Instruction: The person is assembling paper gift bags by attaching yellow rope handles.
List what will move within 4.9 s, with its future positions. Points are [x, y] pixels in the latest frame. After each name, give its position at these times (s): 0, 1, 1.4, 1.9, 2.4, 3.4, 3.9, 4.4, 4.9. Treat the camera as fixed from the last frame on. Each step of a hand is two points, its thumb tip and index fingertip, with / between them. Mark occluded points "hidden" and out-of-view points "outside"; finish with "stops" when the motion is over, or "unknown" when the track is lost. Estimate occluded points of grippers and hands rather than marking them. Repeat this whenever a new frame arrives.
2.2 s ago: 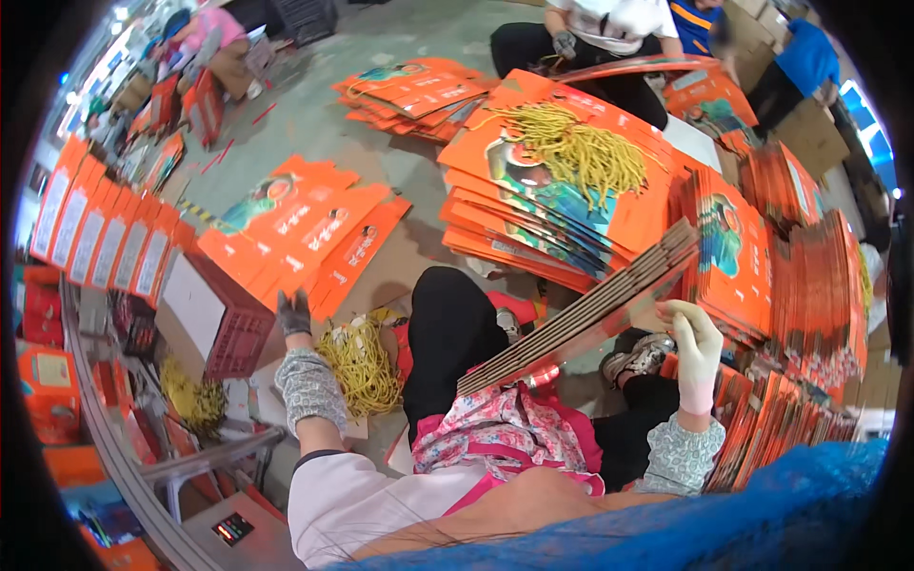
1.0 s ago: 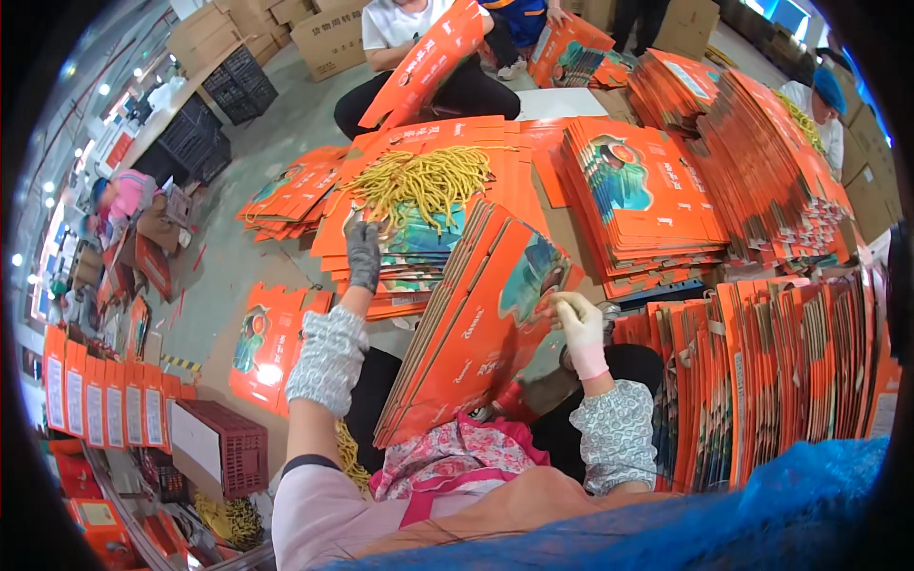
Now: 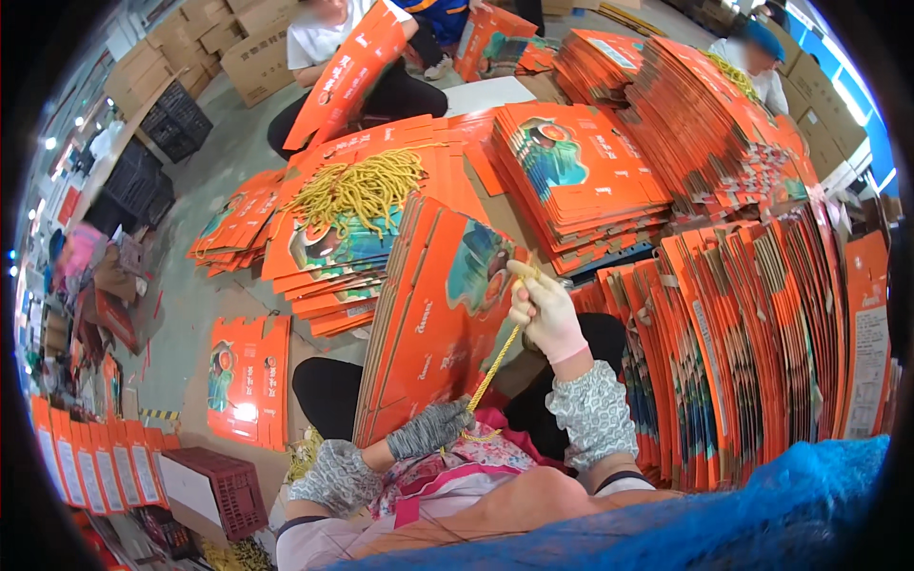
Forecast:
orange printed gift bag: [446, 317] [446, 317] [470, 306] [497, 317] [488, 328] [468, 321] [469, 319] [479, 316] [477, 333]
stack of flat orange gift bags: [403, 311] [403, 311] [418, 288] [427, 289] [408, 279] stops
yellow rope handle: [498, 360] [512, 362] [538, 297] [481, 319] [490, 224] [481, 287] [484, 292] [495, 289] [533, 301]
yellow rope handle: [498, 360] [512, 362] [538, 297] [481, 319] hidden hidden hidden hidden [544, 349]
left hand: [469, 415]/[470, 417] [456, 467]/[462, 454] [439, 340]/[412, 302] [450, 342]/[426, 305] [433, 308]/[454, 303] [453, 295]/[455, 296] [466, 298]/[463, 288] [467, 297]/[470, 286] [449, 299]/[455, 294]
right hand: [529, 278]/[513, 267] [566, 268]/[557, 265] [542, 274]/[534, 265] [507, 215]/[501, 215] [489, 215]/[485, 217] [480, 289]/[481, 289] [483, 294]/[486, 288] [492, 289]/[491, 289] [567, 301]/[555, 297]

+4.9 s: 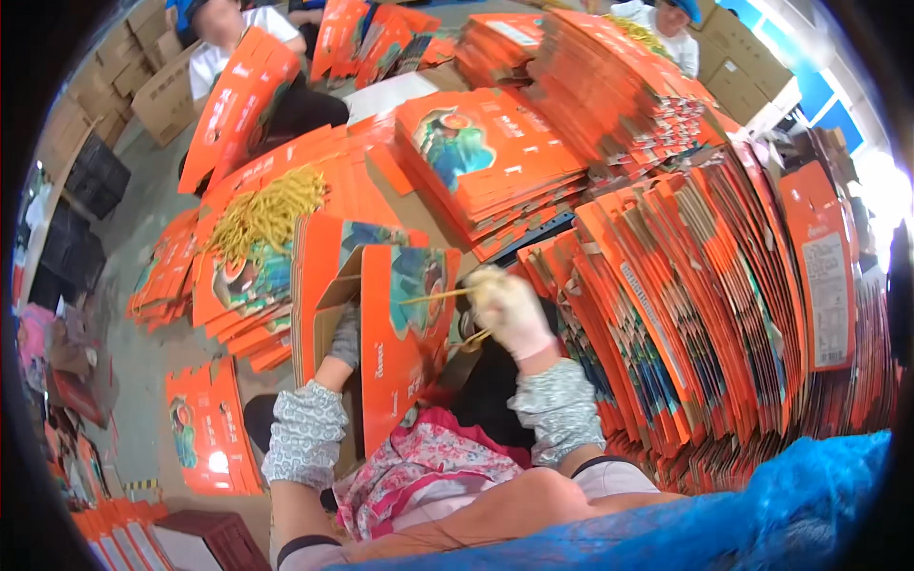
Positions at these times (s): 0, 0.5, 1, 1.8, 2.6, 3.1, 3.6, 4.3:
orange printed gift bag: [403, 335] [396, 318] [402, 321] [407, 321] [404, 313] [420, 303] [347, 14] [392, 288]
yellow rope handle: [454, 293] [492, 300] [422, 334] [423, 338] [423, 342] [428, 349] [414, 21] hidden
yellow rope handle: [474, 338] [532, 333] [486, 364] [473, 385] hidden hidden [472, 323] [489, 290]
left hand: [375, 304]/[381, 298] [382, 362]/[386, 348] [378, 362]/[386, 357] [388, 384]/[391, 378] [377, 380]/[376, 372] [390, 338]/[380, 327] [268, 52]/[263, 33] [346, 361]/[366, 343]
right hand: [488, 286]/[476, 285] [603, 288]/[591, 272] [413, 372]/[410, 370] [402, 377]/[406, 375] [420, 365]/[421, 376] [422, 366]/[417, 375] [463, 339]/[456, 345] [503, 254]/[492, 257]

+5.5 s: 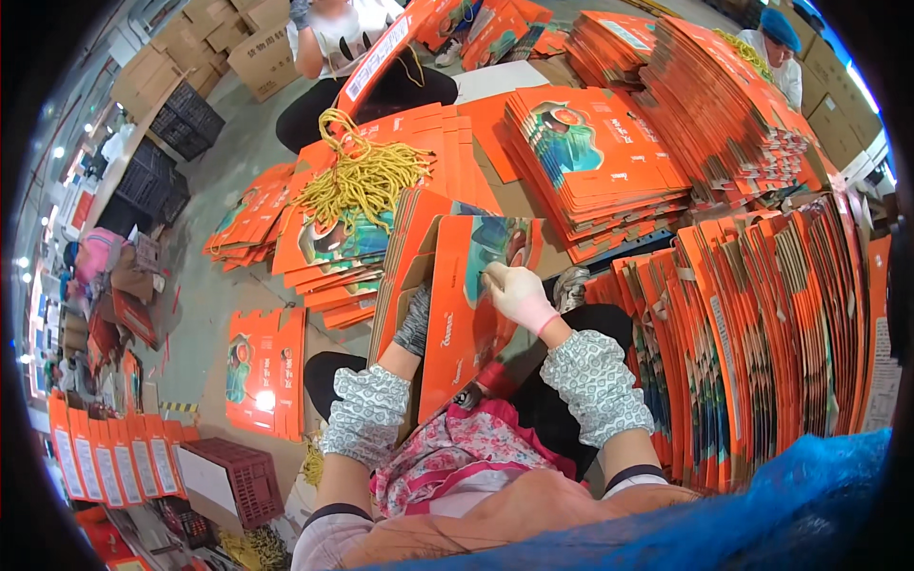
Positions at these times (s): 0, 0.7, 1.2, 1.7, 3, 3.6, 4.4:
yellow rope handle: [488, 281] [486, 282] [485, 286] [481, 284] [494, 289] [497, 293] [617, 306]
right hand: [487, 279]/[492, 279] [488, 283]/[487, 279] [487, 282]/[487, 283] [482, 287]/[491, 288] [488, 290]/[490, 287] [501, 289]/[497, 283] [774, 355]/[778, 325]

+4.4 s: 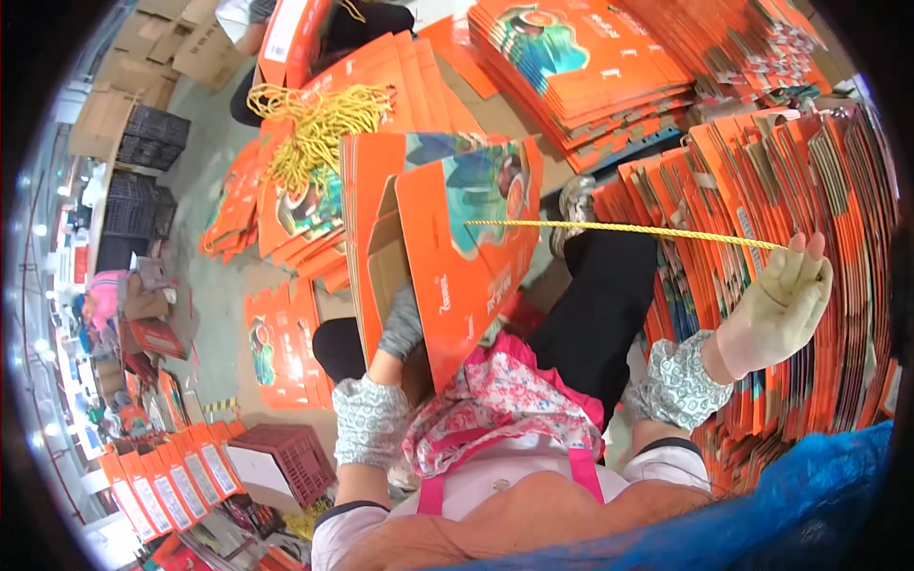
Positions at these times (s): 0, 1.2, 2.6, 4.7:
orange printed gift bag: [468, 250] [465, 242] [476, 228] [274, 349]
stack of flat orange gift bags: [371, 214] [371, 214] [371, 214] [400, 269]
yellow rope handle: [628, 228] [490, 277] [491, 290] hidden
left hand: [434, 285]/[433, 275] [448, 305]/[457, 305] [464, 310]/[468, 298] [292, 235]/[297, 232]
right hand: [817, 296]/[821, 258] [475, 300]/[479, 302] [473, 313]/[481, 312] [453, 276]/[446, 271]

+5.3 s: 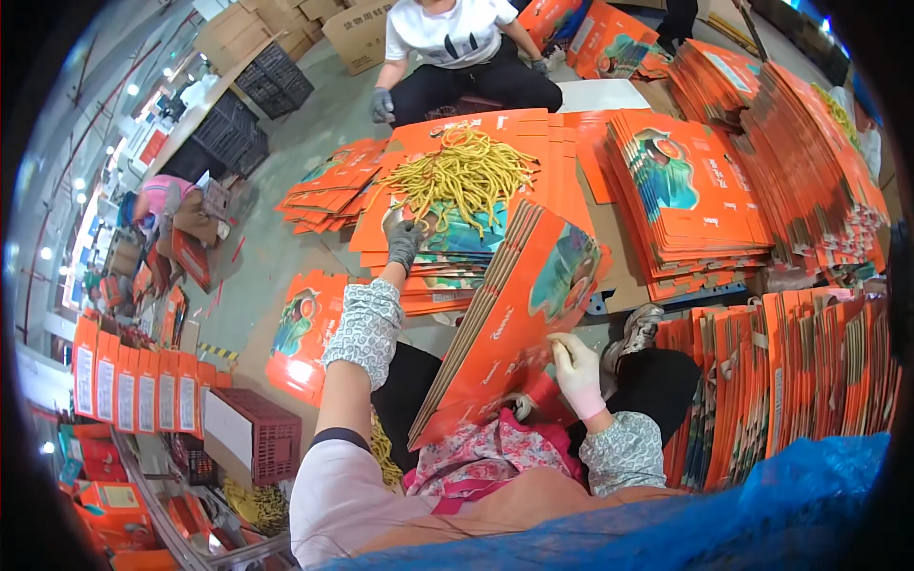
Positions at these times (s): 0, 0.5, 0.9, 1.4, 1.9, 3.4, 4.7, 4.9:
pair of yellow rope handles: hidden [444, 212] [429, 235] [492, 311] [496, 330] [549, 299] [522, 310] [511, 305]
left hand: [423, 224]/[422, 227] [445, 204]/[439, 203] [425, 245]/[434, 235] [485, 330]/[496, 315] [504, 341]/[519, 309] [491, 317]/[506, 320] [447, 312]/[461, 304] [430, 307]/[443, 299]
right hand: [558, 344]/[553, 339] [558, 349]/[555, 344] [553, 354]/[548, 348] [514, 341]/[524, 315] [557, 314]/[525, 324] [624, 291]/[609, 281] [666, 294]/[643, 284] [665, 292]/[641, 283]

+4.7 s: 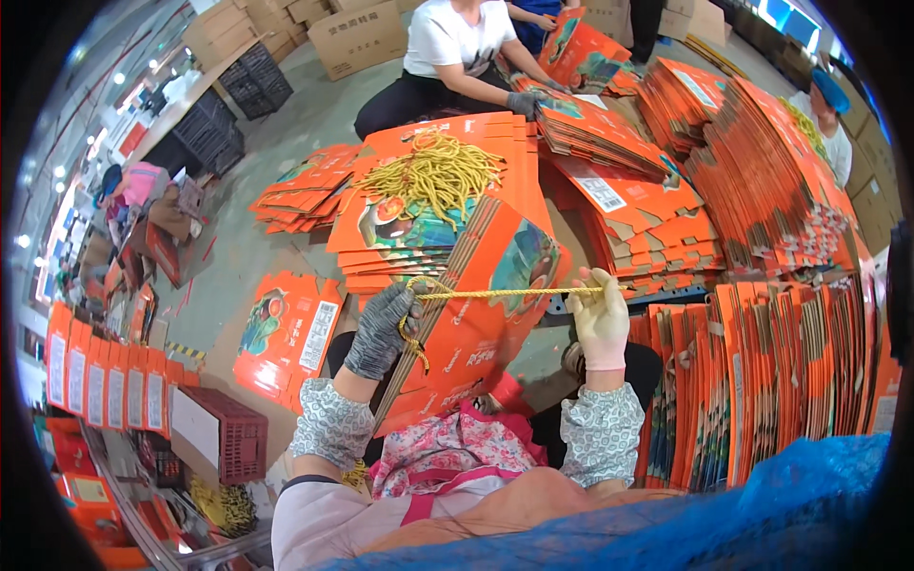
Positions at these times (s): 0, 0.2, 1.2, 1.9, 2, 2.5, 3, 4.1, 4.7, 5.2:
pair of yellow rope handles: [478, 294] [468, 289] [431, 319] [529, 359] [526, 357] [518, 339] [517, 336] [537, 217] [589, 194] [575, 184]
left hand: [407, 295]/[421, 289] [391, 291]/[404, 284] [408, 312]/[424, 307] [485, 399]/[496, 404] [480, 399]/[489, 403] [443, 363]/[456, 370] [429, 356]/[442, 363] [427, 209]/[436, 201] [483, 129]/[489, 127] [485, 140]/[490, 128]
right hand: [618, 279]/[595, 270] [617, 277]/[593, 270] [514, 344]/[481, 359] [597, 275]/[582, 262] [596, 274]/[582, 259] [619, 280]/[615, 273] [623, 288]/[617, 280] [661, 196]/[651, 195] [685, 205]/[675, 202] [691, 213]/[683, 209]

